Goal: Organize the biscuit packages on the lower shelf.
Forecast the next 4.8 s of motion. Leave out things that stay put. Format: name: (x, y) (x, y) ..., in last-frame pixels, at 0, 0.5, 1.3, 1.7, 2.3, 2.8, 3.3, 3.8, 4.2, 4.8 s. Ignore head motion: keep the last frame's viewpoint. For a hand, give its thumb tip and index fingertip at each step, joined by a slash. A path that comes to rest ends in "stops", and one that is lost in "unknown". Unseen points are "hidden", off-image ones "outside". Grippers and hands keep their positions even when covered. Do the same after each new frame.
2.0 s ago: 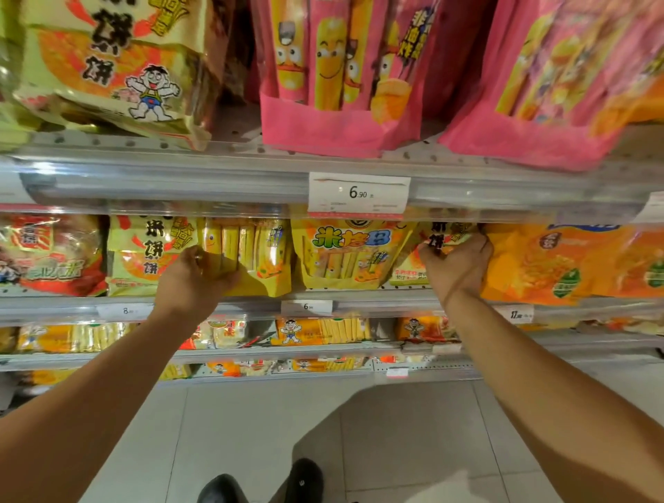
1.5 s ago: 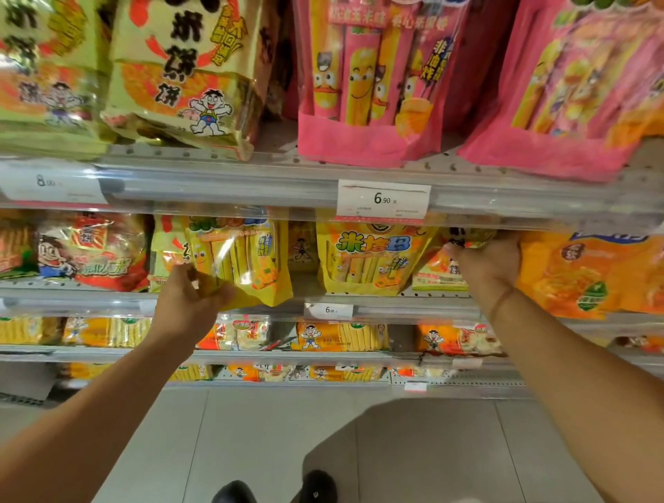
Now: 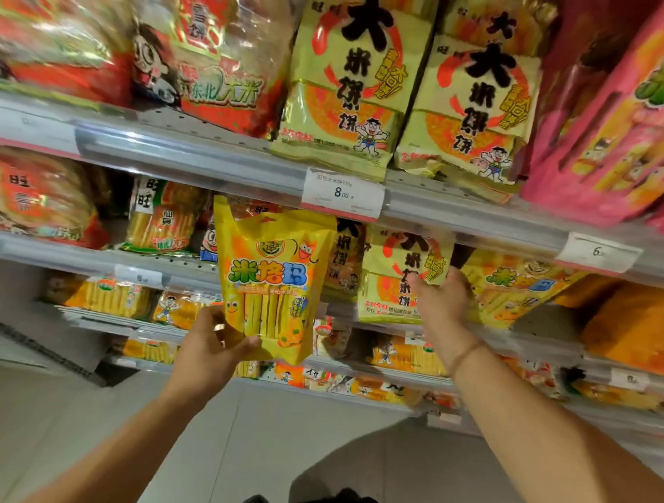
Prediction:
yellow snack stick bag: (272, 282) (297, 281) (397, 312) (555, 375) (606, 310) (570, 300) (571, 303) (567, 302) (567, 302) hidden
yellow snack stick bag: (514, 287) (514, 287) (514, 287) (514, 287) (514, 287) (507, 285) (488, 285) (477, 285) stops
left hand: (258, 338)/(230, 316) (284, 330)/(256, 309) (372, 365)/(346, 336) (509, 405)/(494, 369) (495, 349)/(481, 303) (495, 308)/(482, 284) (478, 287)/(467, 276) (433, 339)/(425, 315) (287, 365)/(283, 344) (144, 309)/(146, 281)
right hand: (411, 272)/(446, 268) (419, 272)/(441, 272) (427, 341)/(428, 331) (555, 397)/(570, 377) (600, 320)/(628, 320) (580, 305)/(596, 304) (579, 311)/(595, 306) (525, 369)/(527, 334) (362, 340)/(346, 314) (254, 313)/(244, 268)

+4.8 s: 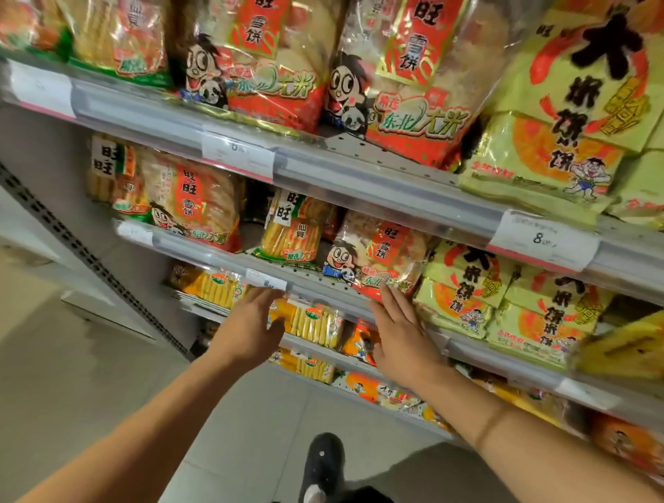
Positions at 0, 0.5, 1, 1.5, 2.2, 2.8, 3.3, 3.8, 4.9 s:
small clear and red snow cracker bag: (194, 199) (194, 199) (194, 199) (190, 199) (175, 223) (97, 275) (193, 277) (285, 226) (288, 232)
small clear and green senbei pack: (294, 228) (294, 228) (294, 228) (286, 230) (266, 210) (185, 189) (180, 194) stops
left hand: (281, 320)/(281, 292) (259, 295)/(276, 261) (251, 299)/(271, 260) (181, 214)/(136, 168) (134, 230)/(116, 207) (69, 298)/(54, 275) (160, 292)/(160, 272) (262, 226)/(242, 200) (258, 256)/(243, 210)
right hand: (377, 338)/(370, 290) (356, 333)/(369, 291) (335, 327)/(358, 283) (272, 229)/(317, 231) (250, 232)/(275, 223) (166, 214)/(204, 206) (236, 265)/(232, 263) (301, 228)/(306, 228) (294, 257)/(323, 243)

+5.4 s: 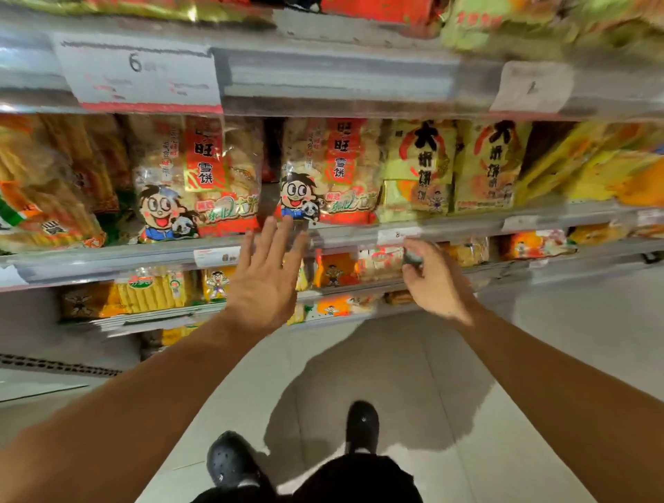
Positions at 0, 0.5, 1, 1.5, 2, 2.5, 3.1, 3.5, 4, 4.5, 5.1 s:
large red-orange snow cracker bag: (358, 267) (358, 267) (358, 267) (359, 239) (364, 234) (409, 282) (595, 362) outside outside outside outside
large orange senbei bag: hidden hidden hidden hidden hidden hidden (625, 227) (625, 227) (625, 227) (625, 227) (606, 218)
left hand: (282, 287)/(297, 232) (354, 277)/(360, 222) (373, 320)/(366, 290) (353, 271)/(321, 248) (355, 264)/(326, 241) (388, 296)/(377, 298) (551, 363)/(537, 333) outside/(656, 313) outside outside (596, 229)/(580, 224)
right hand: (405, 266)/(402, 240) (452, 267)/(447, 218) (414, 306)/(412, 277) (384, 265)/(406, 244) (384, 261)/(398, 247) (440, 309)/(457, 290) (637, 397)/(623, 397) outside outside outside outside

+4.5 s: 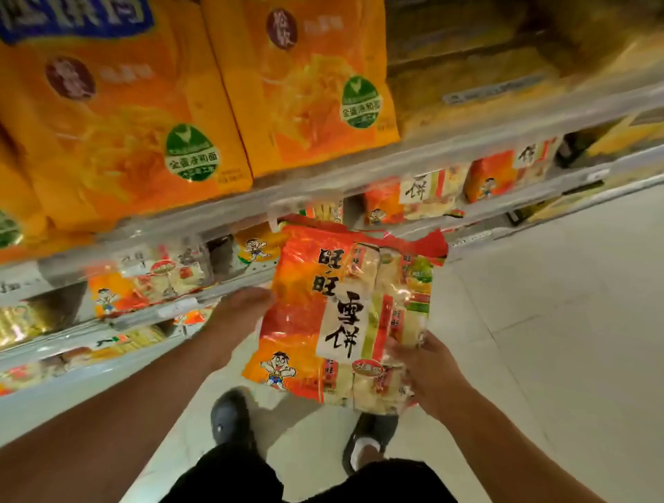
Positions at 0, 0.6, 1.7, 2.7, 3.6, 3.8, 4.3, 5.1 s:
large red-orange snow cracker bag: (348, 316) (368, 304) (322, 256) (292, 204) (239, 295) (239, 295) hidden hidden
large orange senbei bag: (272, 236) (285, 212) (243, 420) (294, 360) outside outside outside outside
left hand: (278, 297)/(274, 297) (264, 234)/(242, 229) (248, 469)/(228, 462) (308, 409)/(289, 399) outside outside outside outside
right hand: (383, 345)/(386, 334) (411, 329)/(405, 310) (363, 269)/(360, 248) (324, 225)/(335, 206) outside outside outside outside

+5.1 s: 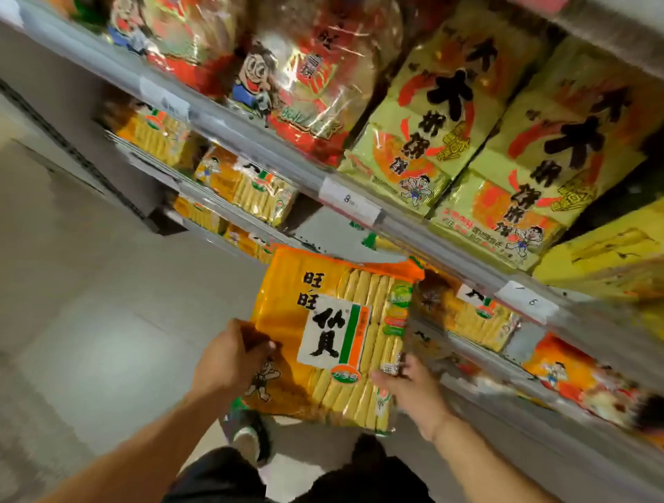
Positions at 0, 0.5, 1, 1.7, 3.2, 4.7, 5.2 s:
large orange senbei bag: (332, 337) (359, 227) (371, 208) (368, 226) (368, 226) (368, 226) hidden
large red-orange snow cracker bag: (339, 287) (339, 287) (339, 287) (339, 287) (327, 307) outside outside
left hand: (272, 343)/(255, 337) (325, 230)/(312, 205) (326, 228)/(322, 201) (321, 234)/(320, 206) (319, 258)/(324, 236) outside outside
right hand: (368, 372)/(382, 360) (386, 267)/(399, 258) (385, 260)/(407, 244) (357, 315)/(359, 301) (339, 325)/(352, 313) outside outside

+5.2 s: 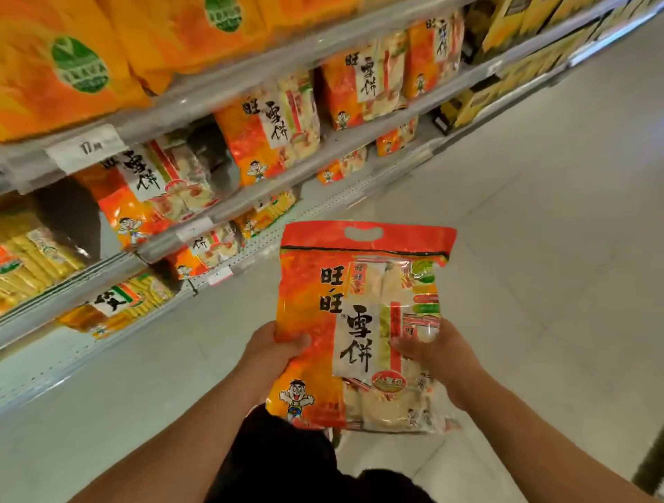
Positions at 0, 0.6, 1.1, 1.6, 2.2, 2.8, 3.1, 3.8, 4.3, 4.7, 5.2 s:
large red-orange snow cracker bag: (360, 327) (345, 243) (327, 219) (336, 216) (292, 197) (260, 192) (264, 195) (265, 204) (265, 204) hidden hidden
large orange senbei bag: (265, 211) (265, 211) (257, 202) (261, 199) (249, 258) (274, 279) (269, 276) (239, 305) (169, 405) (58, 441) (4, 387)
left hand: (316, 340)/(303, 326) (324, 260)/(311, 259) (260, 219)/(244, 217) (262, 215)/(244, 221) (253, 279)/(237, 281) (279, 305)/(264, 305) (272, 301)/(258, 300) (245, 333)/(230, 338) (170, 446)/(148, 471) (51, 484)/outside outside
right hand: (388, 340)/(400, 319) (367, 245)/(365, 237) (343, 220)/(339, 209) (354, 218)/(350, 210) (307, 190)/(305, 183) (275, 193)/(281, 187) (283, 197)/(292, 184) (258, 288)/(253, 274) (195, 376)/(184, 346) (96, 412)/(86, 389) (53, 380)/(61, 351)

